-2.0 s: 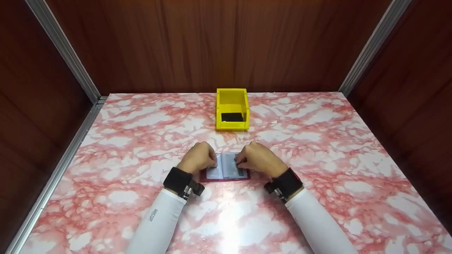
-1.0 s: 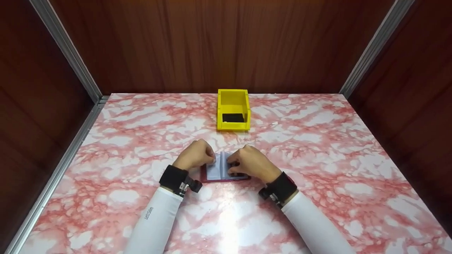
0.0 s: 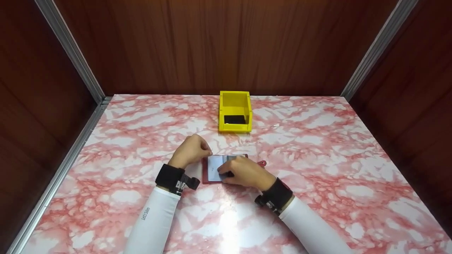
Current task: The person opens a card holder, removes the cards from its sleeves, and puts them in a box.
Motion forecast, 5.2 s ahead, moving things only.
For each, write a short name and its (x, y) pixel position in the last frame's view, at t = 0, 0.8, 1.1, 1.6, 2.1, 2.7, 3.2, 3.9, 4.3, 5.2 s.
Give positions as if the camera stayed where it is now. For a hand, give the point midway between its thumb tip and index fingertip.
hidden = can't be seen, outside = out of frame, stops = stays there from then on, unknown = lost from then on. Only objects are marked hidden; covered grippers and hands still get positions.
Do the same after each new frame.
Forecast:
left hand: (214, 152) (217, 155) (219, 156) (228, 161) (227, 162) (225, 164) (231, 160) stops
right hand: (224, 176) (226, 176) (235, 164) (250, 165) (247, 165) stops

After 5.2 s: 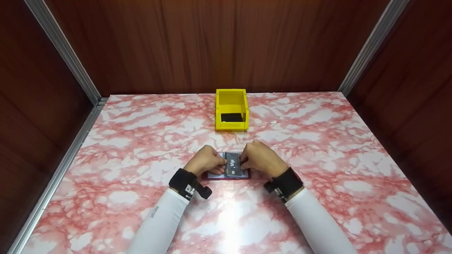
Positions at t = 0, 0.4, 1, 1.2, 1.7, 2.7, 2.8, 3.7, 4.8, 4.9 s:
black VIP card: (234, 164) (233, 164) (232, 164) (231, 164) (230, 163) (229, 164) (228, 164) (227, 163) (223, 161) (223, 161)

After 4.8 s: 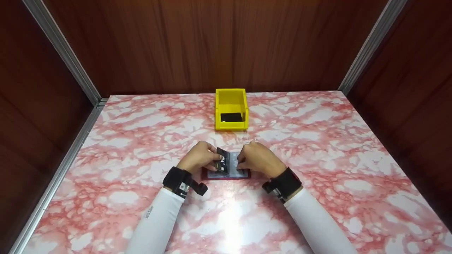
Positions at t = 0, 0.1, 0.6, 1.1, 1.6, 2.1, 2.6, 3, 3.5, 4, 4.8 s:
black VIP card: (222, 161) (222, 161) (221, 159) (220, 155) (218, 150) (217, 149) (218, 131) (226, 101) (232, 105) (236, 115) (238, 115)
left hand: (224, 155) (224, 155) (222, 153) (221, 150) (220, 143) (220, 141) (222, 122) (230, 93) (238, 97) (240, 109) (238, 114)

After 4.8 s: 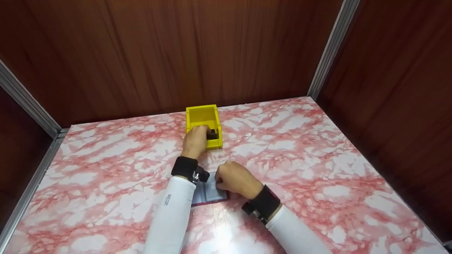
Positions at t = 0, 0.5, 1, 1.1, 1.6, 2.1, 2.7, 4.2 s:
left hand: (211, 132) (200, 146) (193, 184) (194, 185) (195, 185) (194, 185) (192, 187) (198, 180)
right hand: (222, 183) (222, 183) (221, 181) (222, 181) (220, 182) (212, 185) (210, 177) (218, 179)

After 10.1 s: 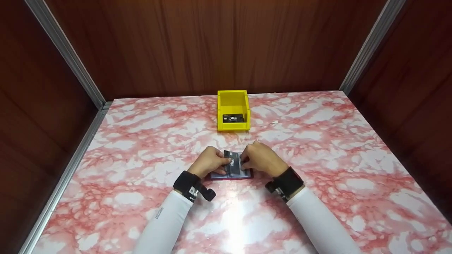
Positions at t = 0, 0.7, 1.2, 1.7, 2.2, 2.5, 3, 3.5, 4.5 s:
black VIP card: (232, 162) (230, 160) (229, 159) (226, 156) (224, 152) (222, 150) (219, 146) (209, 119) (236, 115)
left hand: (231, 159) (231, 157) (230, 156) (228, 153) (224, 149) (223, 145) (220, 141) (211, 111) (238, 109)

